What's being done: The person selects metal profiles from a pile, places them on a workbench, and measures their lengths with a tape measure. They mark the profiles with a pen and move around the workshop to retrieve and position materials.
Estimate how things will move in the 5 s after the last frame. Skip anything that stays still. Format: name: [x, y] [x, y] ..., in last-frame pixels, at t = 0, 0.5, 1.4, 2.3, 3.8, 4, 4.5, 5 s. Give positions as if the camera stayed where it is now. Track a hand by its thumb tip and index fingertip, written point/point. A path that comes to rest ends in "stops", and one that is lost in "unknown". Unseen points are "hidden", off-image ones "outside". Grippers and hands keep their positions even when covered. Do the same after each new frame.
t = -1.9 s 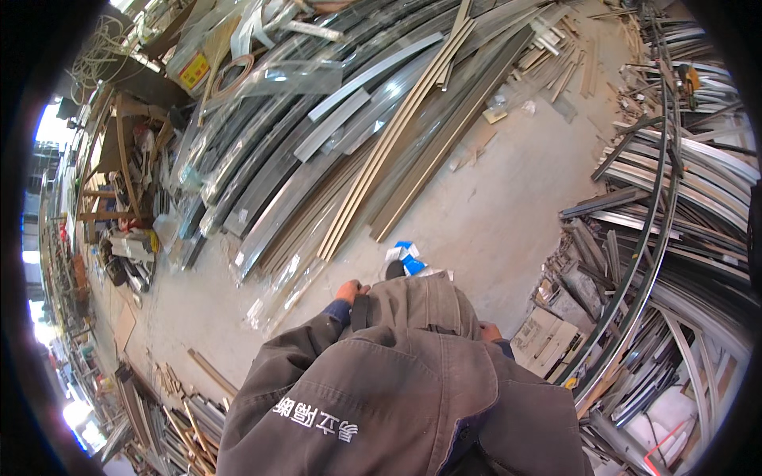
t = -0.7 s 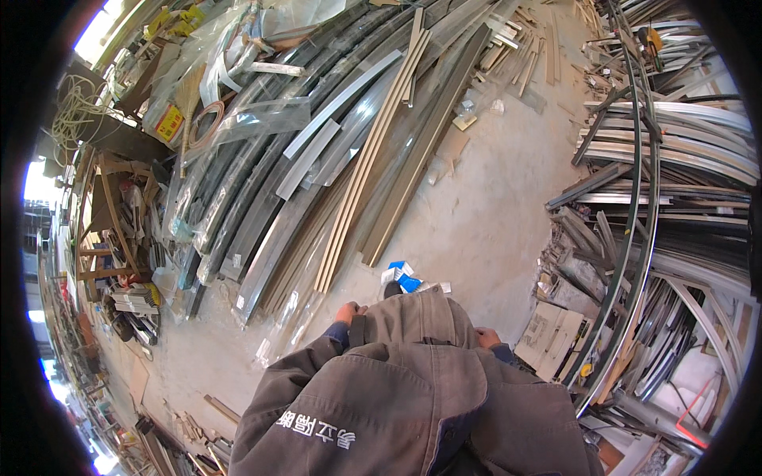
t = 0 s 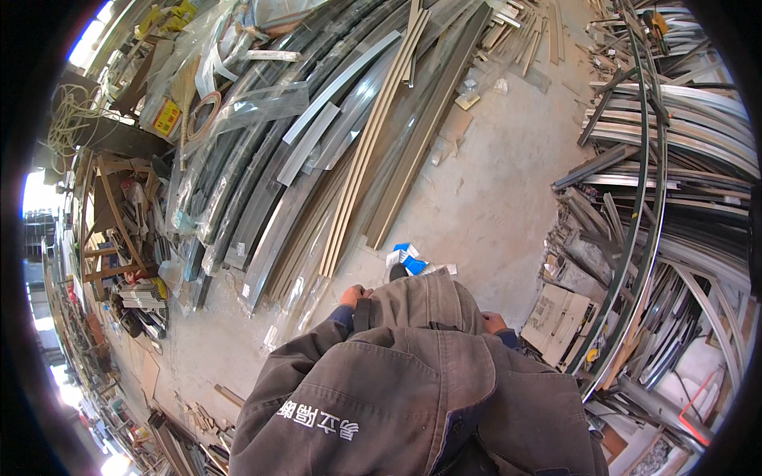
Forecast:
short bronze metal profile: [411, 39] [411, 39] [411, 39] [411, 39] [404, 49] [404, 56] [415, 28] outside
left hand: [372, 290]/[363, 294] [372, 287]/[363, 292] [400, 277]/[390, 284] [429, 214]/[420, 220] [485, 200]/[490, 212] [467, 185]/[472, 192] [464, 161]/[469, 171] [450, 131]/[453, 141]
right hand: [478, 317]/[476, 315] [478, 315]/[477, 313] [512, 278]/[510, 279] [526, 213]/[525, 218] [409, 78]/[415, 83] [407, 79]/[413, 84] [429, 62]/[431, 65] [456, 23]/[456, 30]

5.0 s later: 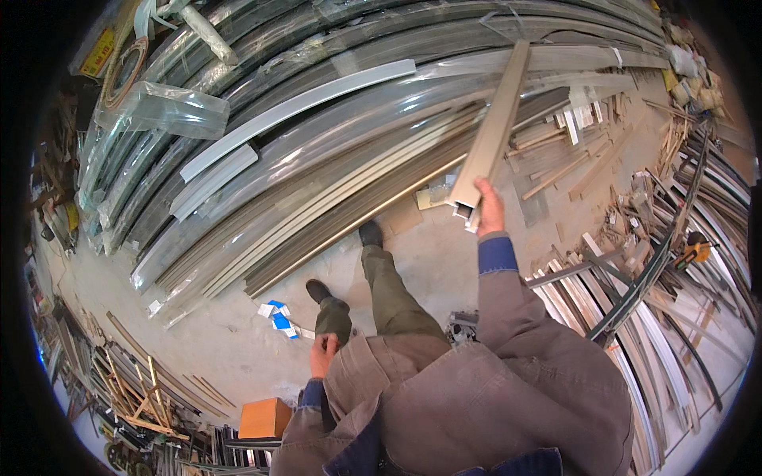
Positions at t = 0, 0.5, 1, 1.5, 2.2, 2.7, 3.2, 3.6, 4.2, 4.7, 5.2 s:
short bronze metal profile: [494, 129] [448, 216] [360, 369] [351, 431] [351, 398] [317, 445] [296, 473] outside outside outside outside
left hand: [333, 335]/[333, 338] [330, 350]/[329, 349] [305, 387]/[305, 386] [320, 375]/[318, 375] [340, 393]/[341, 392] [341, 406]/[345, 401] [328, 431]/[332, 425] [355, 442]/[356, 437] [334, 467]/[331, 475] [332, 474]/[326, 473] [331, 469]/[326, 470]
right hand: [478, 178]/[471, 177] [449, 249]/[438, 241] [365, 361]/[357, 349] [368, 408]/[358, 397] [375, 377]/[371, 380] [319, 421]/[325, 433] [294, 462]/[313, 464] outside outside outside outside

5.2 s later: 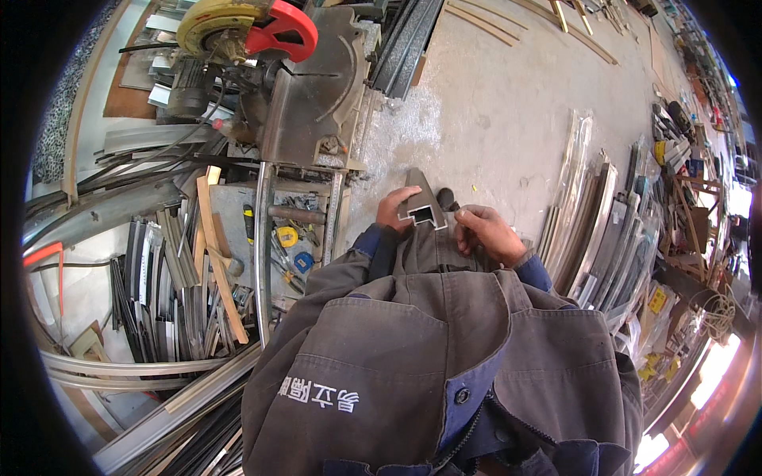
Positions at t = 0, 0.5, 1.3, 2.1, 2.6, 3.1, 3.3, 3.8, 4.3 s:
short bronze metal profile: [420, 200] [421, 168] [434, 121] [468, 66] [495, 56] [488, 95] [516, 120] [584, 239] [577, 339]
long bronze metal profile: outside outside outside outside [564, 42] [635, 186] [659, 290] [611, 322] [591, 380]
left hand: [417, 207]/[419, 189] [415, 178]/[414, 157] [441, 133]/[425, 123] [465, 73]/[469, 59] [494, 58]/[498, 50] [483, 67]/[491, 70] [516, 104]/[521, 102] [581, 241]/[586, 238] [576, 341]/[576, 339]
right hand: [459, 213]/[458, 228] [496, 191]/[495, 202] outside [559, 115]/[552, 115] [599, 278]/[596, 270] [587, 337]/[591, 328] [576, 370]/[579, 363] [498, 428]/[502, 420] outside

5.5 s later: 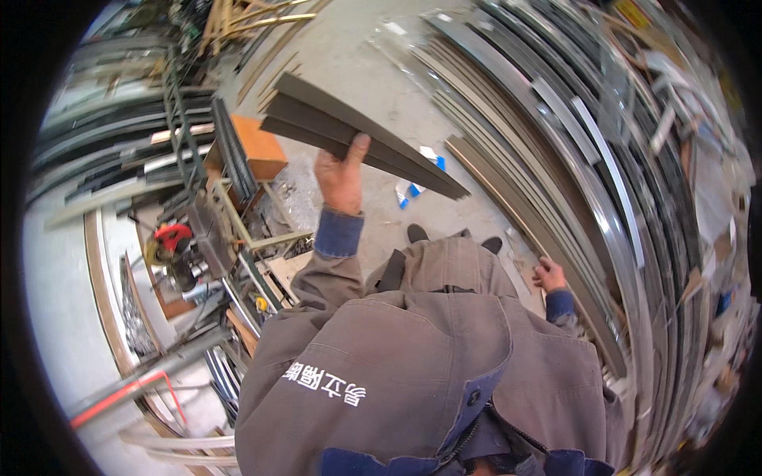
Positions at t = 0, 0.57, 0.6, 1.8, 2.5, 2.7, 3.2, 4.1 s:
short bronze metal profile: [357, 134] [289, 163] [288, 163] [204, 146] [197, 142] [195, 153] [221, 153] [213, 75]
left hand: [363, 138]/[353, 131] [293, 168]/[295, 167] [292, 169]/[293, 167] [156, 152]/[170, 147] [162, 154]/[163, 153] [158, 167]/[160, 167] [159, 192]/[171, 182] [190, 77]/[192, 78]
right hand: [537, 268]/[538, 259] [445, 222]/[449, 213] [432, 215]/[435, 206] [231, 161]/[240, 159] [229, 143]/[230, 139] [228, 153]/[229, 147] [221, 170]/[222, 165] [231, 80]/[227, 80]

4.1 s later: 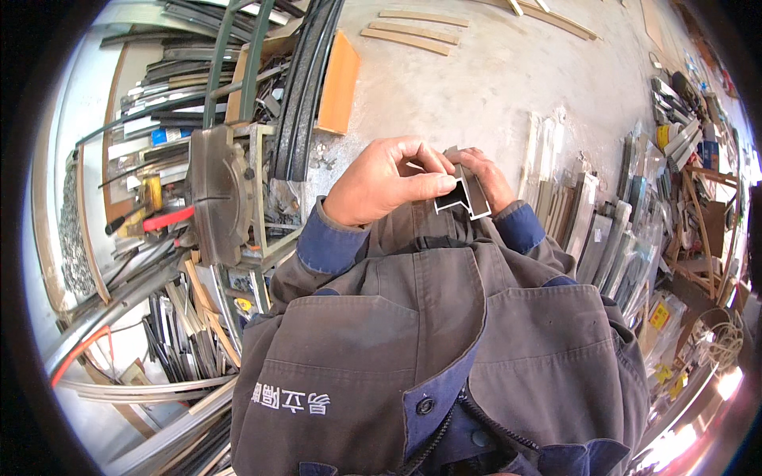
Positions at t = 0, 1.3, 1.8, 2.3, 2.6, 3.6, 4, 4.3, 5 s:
short bronze metal profile: [460, 188] outside outside [656, 7] [666, 19] hidden hidden hidden hidden
left hand: [446, 184]/[444, 180] outside outside outside [656, 4]/[648, 1] unknown
right hand: [454, 181]/[447, 160] outside [660, 12]/[665, 22] [688, 36]/[682, 34] [694, 66]/[689, 61] unknown

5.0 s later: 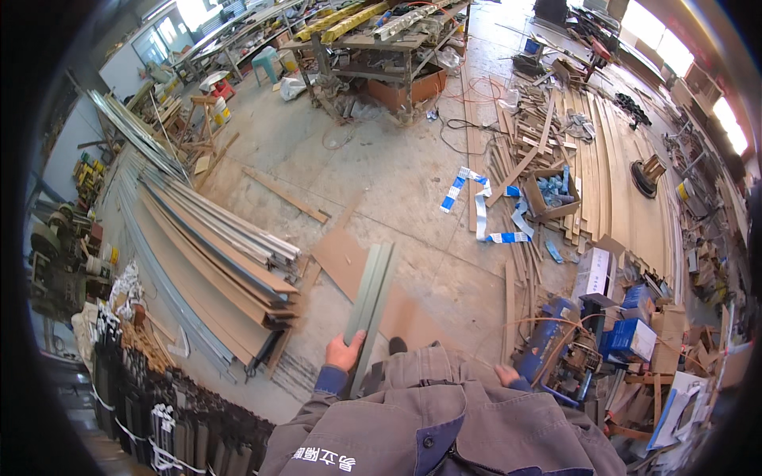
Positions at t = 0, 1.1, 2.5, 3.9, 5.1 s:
short bronze metal profile: [367, 309] [395, 131] [470, 36] [472, 19] [487, 8]
left hand: [362, 336]/[353, 339] [390, 137]/[382, 147] [467, 35]/[462, 39] [474, 17]/[465, 22] [487, 7]/[483, 10]
right hand: [490, 377]/[492, 366] [487, 19]/[479, 9] outside outside [517, 30]/[516, 31]

